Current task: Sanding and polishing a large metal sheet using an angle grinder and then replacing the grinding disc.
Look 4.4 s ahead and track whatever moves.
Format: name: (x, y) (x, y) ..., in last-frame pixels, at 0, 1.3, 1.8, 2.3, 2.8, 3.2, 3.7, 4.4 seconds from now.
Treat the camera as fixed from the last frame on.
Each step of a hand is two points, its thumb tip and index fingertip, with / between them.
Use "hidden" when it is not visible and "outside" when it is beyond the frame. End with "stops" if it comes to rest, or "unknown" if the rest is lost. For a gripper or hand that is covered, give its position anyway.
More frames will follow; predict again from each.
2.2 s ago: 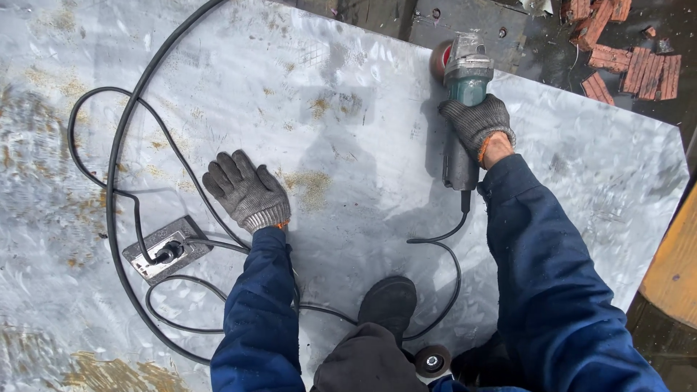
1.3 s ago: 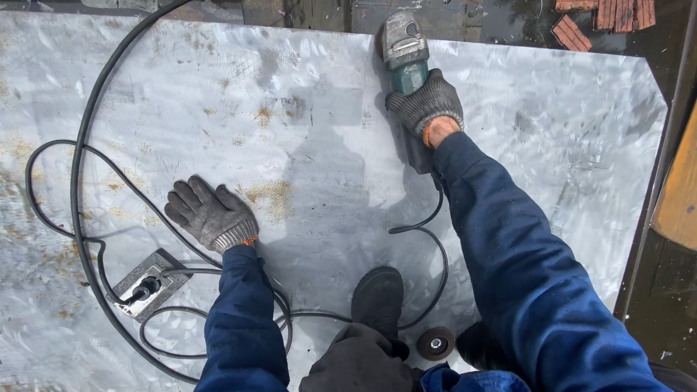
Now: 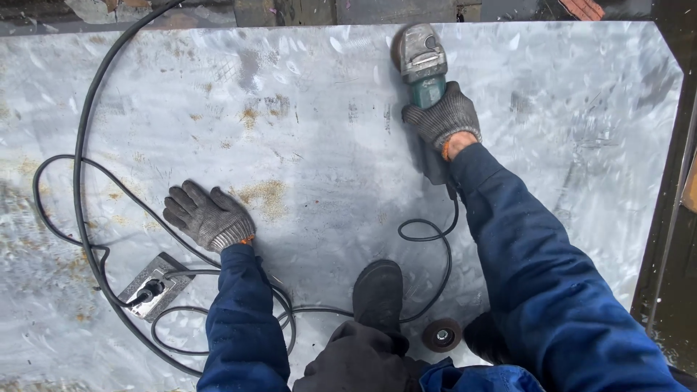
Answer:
green corded angle grinder: (429, 98) (386, 111) (326, 133) (339, 116) (325, 139) (295, 111) (296, 141) (272, 122)
right hand: (407, 114)/(440, 98) (374, 132)/(403, 102) (319, 160)/(340, 125) (328, 143)/(352, 108) (322, 170)/(338, 132) (292, 151)/(310, 111) (296, 167)/(308, 125) (273, 159)/(284, 116)

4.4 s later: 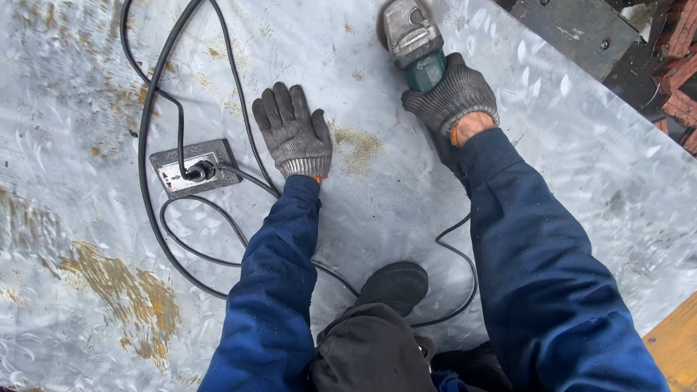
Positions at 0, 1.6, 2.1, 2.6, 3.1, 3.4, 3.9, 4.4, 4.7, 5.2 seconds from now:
green corded angle grinder: (426, 74) (446, 119) (464, 150) (531, 188) (459, 195) (508, 189) (405, 174) (446, 169) (430, 166) (444, 143)
right hand: (403, 111)/(437, 77) (422, 147)/(447, 130) (439, 175)/(458, 163) (504, 204)/(522, 197) (447, 213)/(471, 196) (471, 195)/(499, 194) (388, 200)/(419, 180) (418, 190)/(455, 174) (412, 188)/(452, 167) (411, 174)/(449, 156)

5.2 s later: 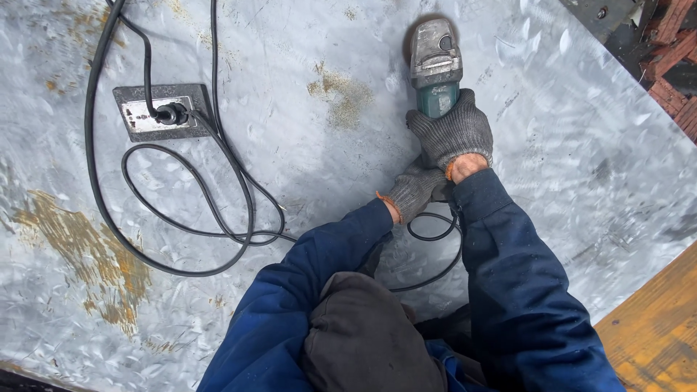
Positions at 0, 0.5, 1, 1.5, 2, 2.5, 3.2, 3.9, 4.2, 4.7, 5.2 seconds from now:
green corded angle grinder: (438, 105) (407, 137) (391, 160) (405, 128) (395, 119) (374, 138) (376, 105) (373, 89) (375, 89) (401, 77) (402, 46)
left hand: (433, 203)/(442, 185) (432, 212)/(441, 198) (425, 215)/(433, 213) (431, 211)/(435, 195) (426, 206)/(431, 190) (425, 195)/(429, 179) (419, 192)/(419, 176) (418, 178)/(414, 159) (416, 176)/(418, 158) (429, 163)/(435, 141) (422, 151)/(426, 132)
right hand: (404, 129)/(444, 113) (390, 151)/(428, 128) (377, 172)/(409, 144) (378, 159)/(414, 133) (367, 154)/(402, 127) (360, 159)/(393, 127) (353, 143)/(386, 112) (344, 130)/(379, 97) (350, 125)/(386, 93) (371, 91)/(417, 65) (361, 82)/(405, 54)

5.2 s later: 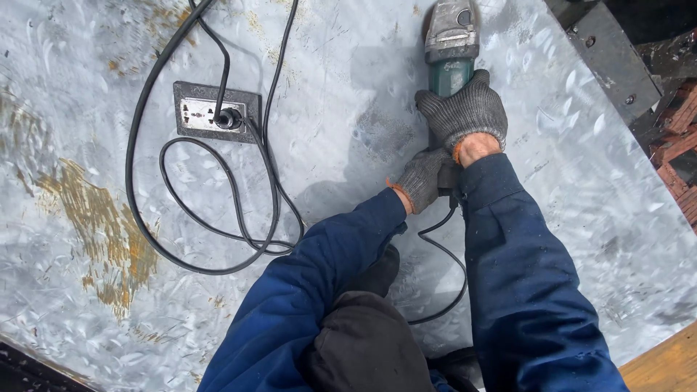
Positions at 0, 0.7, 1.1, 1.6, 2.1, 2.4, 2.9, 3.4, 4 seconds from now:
green corded angle grinder: (451, 84) (438, 74) (419, 92) (493, 38) (434, 59) (426, 87) (501, 57) (480, 100) (454, 132)
left hand: (445, 183)/(452, 166) (458, 147)/(459, 134) (456, 159)/(463, 154) (481, 136)/(487, 133) (445, 150)/(448, 138) (459, 154)/(462, 152) (484, 145)/(492, 151) (468, 171)/(478, 174) (467, 192)/(472, 193)
right hand: (411, 111)/(456, 93) (422, 72)/(469, 53) (406, 103)/(450, 76) (459, 55)/(510, 43) (408, 85)/(455, 58) (414, 102)/(458, 76) (462, 78)/(508, 68) (443, 113)/(490, 103) (438, 147)/(480, 130)

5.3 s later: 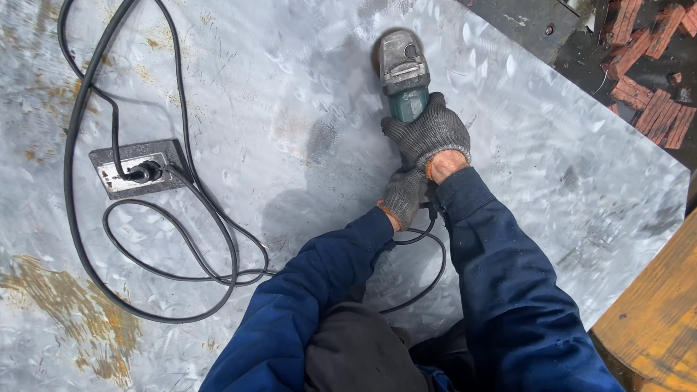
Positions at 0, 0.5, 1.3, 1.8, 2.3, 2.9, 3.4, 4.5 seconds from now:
green corded angle grinder: (409, 109) (405, 107) (386, 141) (466, 173) (448, 152) (486, 189) (428, 196) (546, 285)
left hand: (425, 187)/(427, 183) (416, 190)/(418, 174) (391, 219)/(395, 205) (434, 233)/(437, 226) (425, 224)/(427, 217) (443, 252)/(448, 237) (406, 254)/(413, 249) (486, 285)/(474, 285)
right hand: (384, 130)/(424, 112) (380, 129)/(422, 112) (387, 157)/(422, 147) (445, 175)/(457, 176) (422, 164)/(435, 160) (460, 190)/(467, 191) (427, 210)/(445, 203) (545, 259)/(526, 263)

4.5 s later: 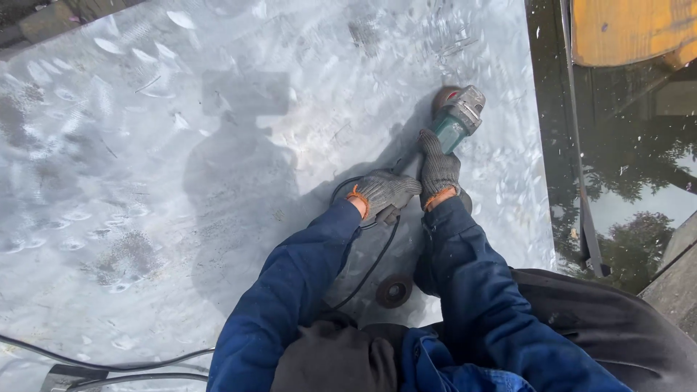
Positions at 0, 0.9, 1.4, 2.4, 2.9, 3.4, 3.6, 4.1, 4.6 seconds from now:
green corded angle grinder: (444, 139) (414, 90) (502, 98) (492, 89) (492, 85) (452, 76) (465, 57) (447, 55) (443, 41)
left hand: (405, 189)/(401, 195) (393, 168)/(389, 162) (214, 151)/(181, 148) (229, 148)/(199, 142) (230, 153)/(202, 148) stops
right hand: (412, 129)/(416, 138) (383, 99)/(406, 96) (481, 99)/(504, 97) (473, 95)/(502, 85) (470, 90)/(495, 82) (434, 94)/(461, 74) (442, 71)/(467, 60) (424, 73)/(451, 56) (419, 60)/(443, 46)

